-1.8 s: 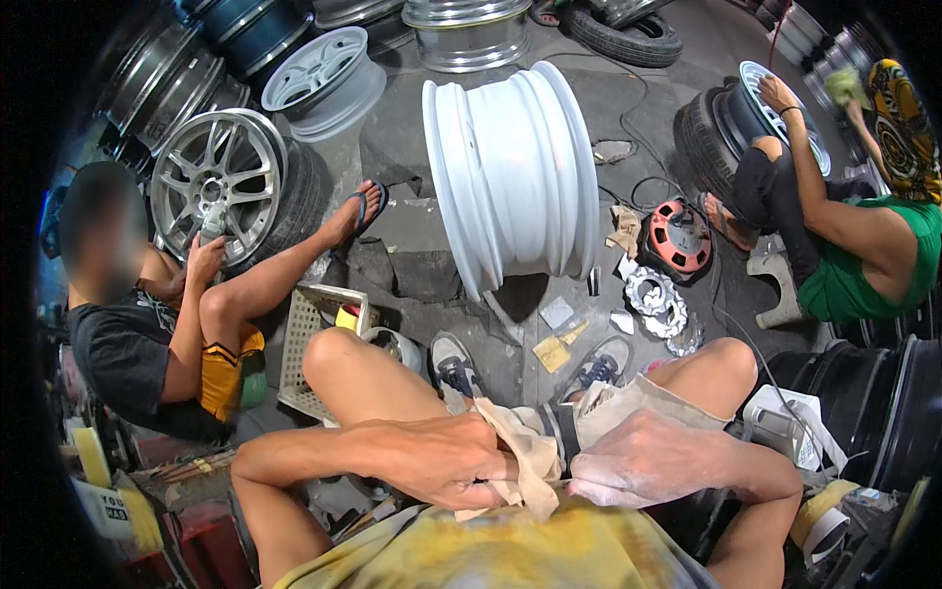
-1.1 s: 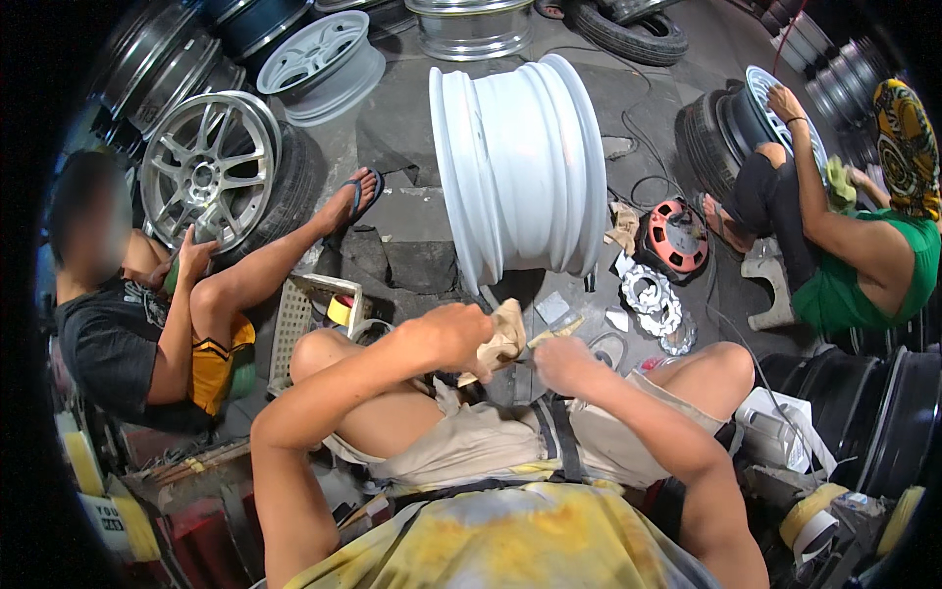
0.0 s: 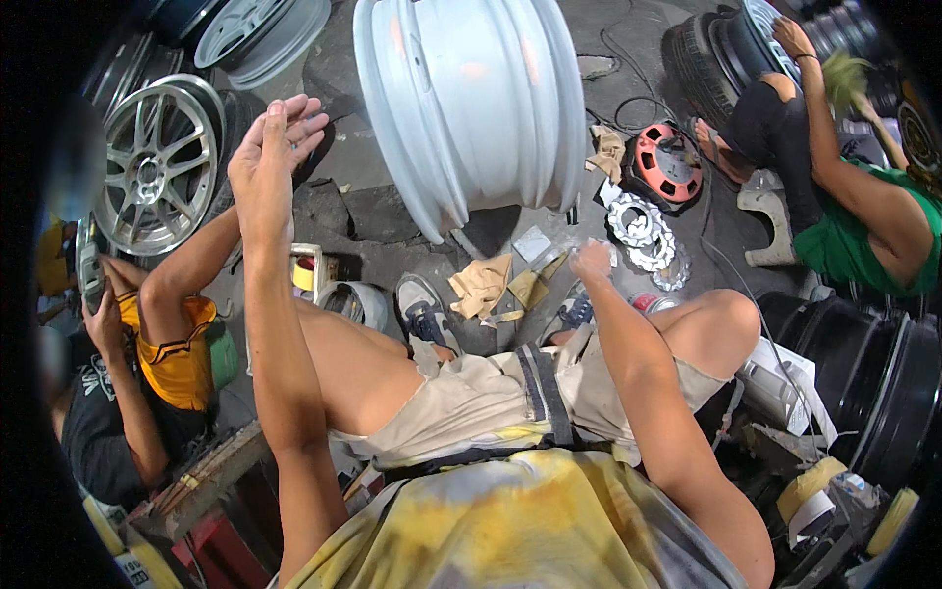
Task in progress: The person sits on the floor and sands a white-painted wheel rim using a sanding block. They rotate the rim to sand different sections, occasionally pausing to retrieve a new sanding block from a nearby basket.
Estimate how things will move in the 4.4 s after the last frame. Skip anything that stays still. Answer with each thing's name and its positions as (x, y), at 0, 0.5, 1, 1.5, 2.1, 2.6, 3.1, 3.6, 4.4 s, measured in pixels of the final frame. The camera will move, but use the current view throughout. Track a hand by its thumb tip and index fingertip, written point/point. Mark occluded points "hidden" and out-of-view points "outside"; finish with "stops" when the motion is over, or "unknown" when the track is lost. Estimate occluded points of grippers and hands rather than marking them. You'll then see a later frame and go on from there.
folded sandpaper piece: hidden hidden (348, 319) (348, 319) (330, 317) (279, 223) (555, 173) (542, 150) (550, 120)
left hand: (275, 106)/(303, 99) (205, 154)/(231, 140) (323, 319)/(323, 320) (341, 319)/(336, 320) (315, 320)/(319, 322) (247, 220)/(247, 223) (525, 172)/(522, 167) (505, 133)/(505, 131) (523, 111)/(526, 105)
right hand: (570, 254)/(583, 247) (528, 264)/(534, 259) (550, 267)/(550, 261) (544, 269)/(545, 267) (536, 271)/(537, 267) (503, 257)/(500, 249) (587, 164)/(575, 144) (558, 173)/(568, 128) (559, 118)/(562, 129)

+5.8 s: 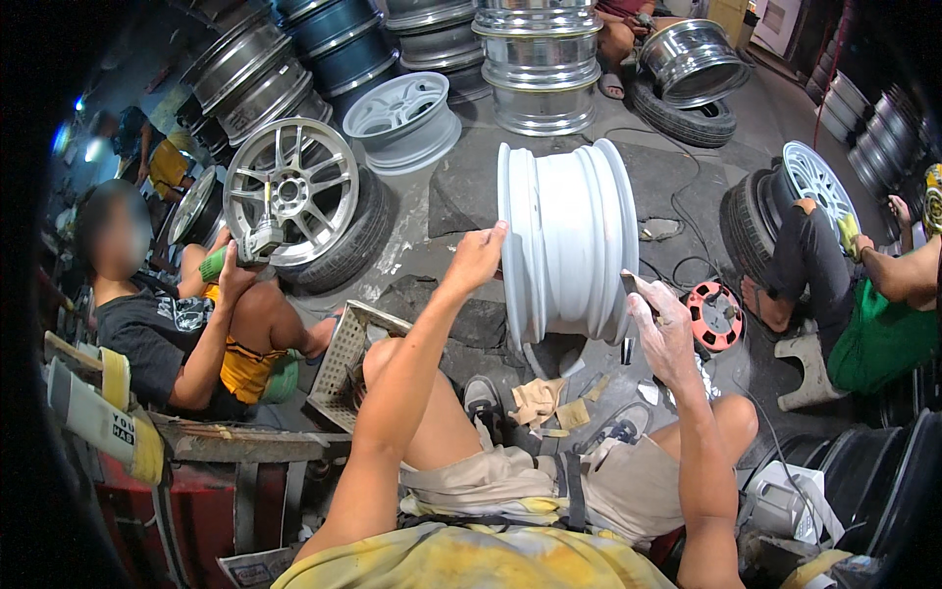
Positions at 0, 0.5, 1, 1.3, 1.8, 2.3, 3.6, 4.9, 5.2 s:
white-painted wheel rim: (568, 240) (583, 237) (585, 230) (586, 235) (589, 236) (592, 243) (596, 276) (597, 265) (599, 262)
folded sandpaper piece: (630, 283) (634, 286) (644, 284) (639, 285) (640, 283) (629, 283) (656, 278) (604, 265) (600, 259)
left hand: (503, 221)/(505, 249) (567, 237)/(561, 266) (503, 156)/(502, 169) (512, 169)/(495, 176) (514, 168)/(513, 175) (500, 171)/(501, 181) (542, 164)/(530, 172) stops
right hand: (636, 298)/(632, 277) (641, 298)/(637, 281) (652, 295)/(646, 283) (648, 295)/(642, 281) (649, 292)/(643, 278) (630, 285)/(630, 264) (659, 292)/(657, 273) (617, 292)/(604, 259) (612, 285)/(599, 251)

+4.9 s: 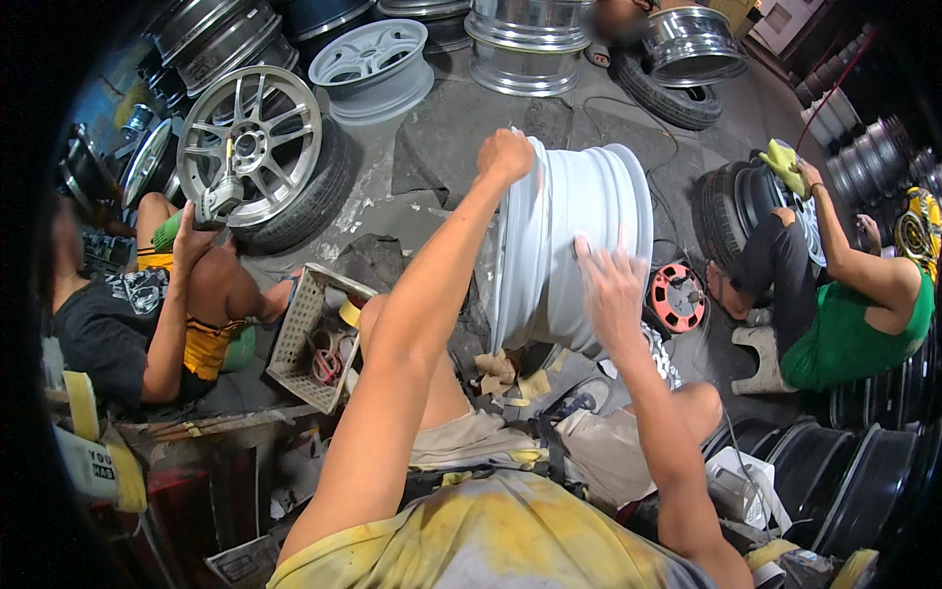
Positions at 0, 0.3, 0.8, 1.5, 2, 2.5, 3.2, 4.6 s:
folded sandpaper piece: (584, 247) (580, 241) (586, 227) (590, 228) (579, 217) (577, 259) (624, 245) (606, 229)
right hand: (594, 275)/(585, 241) (590, 268)/(581, 233) (595, 255)/(590, 219) (596, 258)/(596, 220) (585, 244)/(582, 207) (581, 281)/(581, 254) (616, 243)/(614, 246) (596, 229)/(606, 243)

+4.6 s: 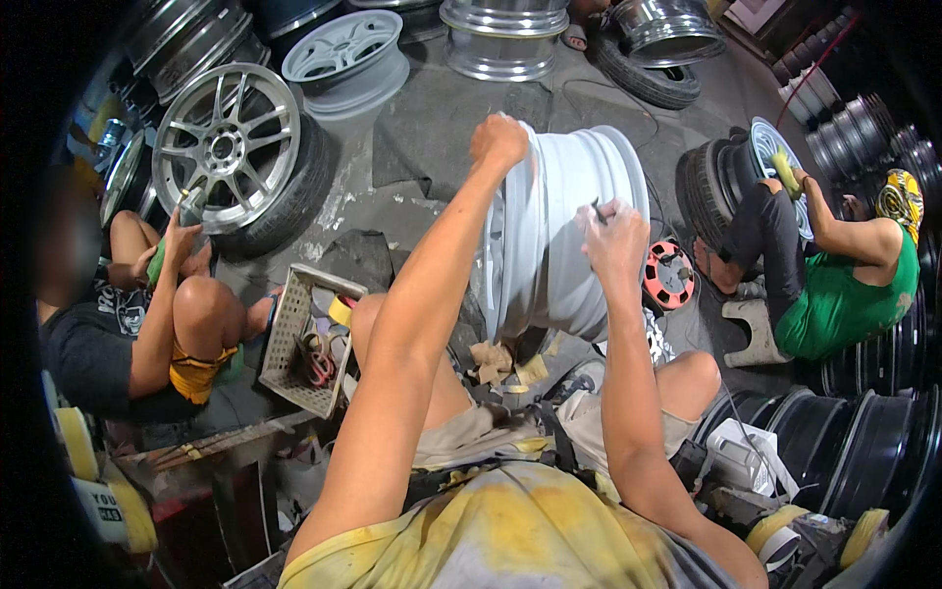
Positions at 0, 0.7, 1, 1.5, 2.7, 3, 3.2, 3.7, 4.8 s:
white-painted wheel rim: (564, 228) (562, 229) (562, 224) (561, 217) (560, 220) (557, 222) (560, 227) (569, 236) (552, 201)
folded sandpaper piece: (598, 211) (585, 241) (581, 224) (587, 201) (569, 227) (566, 244) (574, 167) (597, 172) (562, 150)
left hand: (513, 118)/(501, 131) (507, 119)/(492, 135) (505, 121)/(492, 138) (504, 111)/(491, 120) (504, 115)/(493, 123) (502, 117)/(491, 126) (505, 114)/(494, 123) (598, 162)/(594, 190) (567, 170)/(567, 147)
right hand: (589, 211)/(599, 225) (574, 224)/(584, 239) (572, 231)/(583, 244) (597, 227)/(599, 203) (574, 248)/(575, 224) (573, 254)/(571, 232) (587, 190)/(584, 175) (625, 173)/(605, 177) (598, 138)/(599, 115)

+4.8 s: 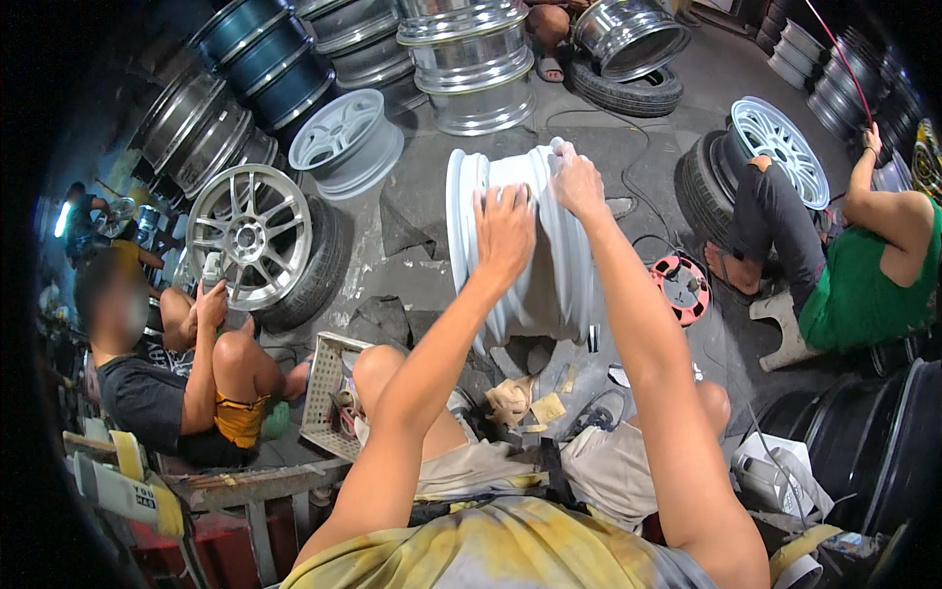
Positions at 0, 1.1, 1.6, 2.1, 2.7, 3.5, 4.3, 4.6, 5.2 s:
folded sandpaper piece: (518, 193) (526, 189) (515, 186) (511, 210) (520, 210) (514, 220) (525, 201) (526, 206) (513, 194)
left hand: (528, 211)/(523, 189) (532, 213)/(529, 191) (523, 215)/(522, 192) (515, 227)/(513, 204) (525, 225)/(524, 202) (518, 236)/(516, 211) (529, 225)/(530, 203) (527, 227)/(526, 203) (515, 225)/(513, 201)

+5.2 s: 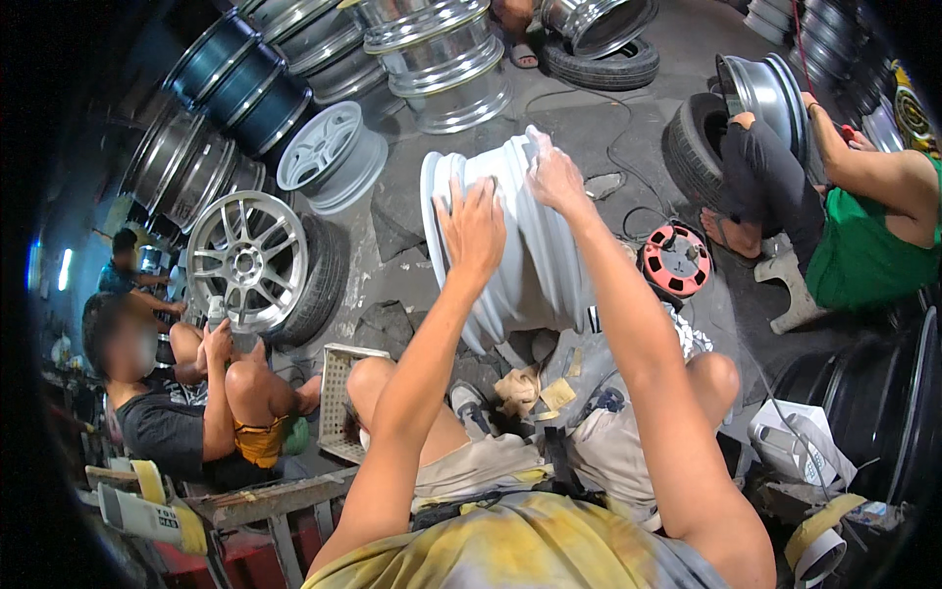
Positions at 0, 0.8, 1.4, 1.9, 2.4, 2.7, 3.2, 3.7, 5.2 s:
folded sandpaper piece: (490, 186) (513, 227) (534, 276) (519, 243) (504, 217) (523, 223) (527, 227) (516, 247) (517, 236)
left hand: (496, 217)/(492, 192) (516, 243)/(512, 215) (533, 300)/(533, 269) (520, 268)/(517, 237) (512, 254)/(508, 224) (528, 259)/(527, 230) (531, 266)/(529, 237) (515, 268)/(514, 239) (518, 268)/(518, 237)
right hand: (535, 163)/(535, 135) (544, 169)/(540, 141) (561, 202)/(555, 167) (560, 203)/(553, 169) (561, 200)/(549, 172) (561, 196)/(548, 167) (563, 201)/(552, 172) (560, 197)/(549, 169) (556, 193)/(547, 166)

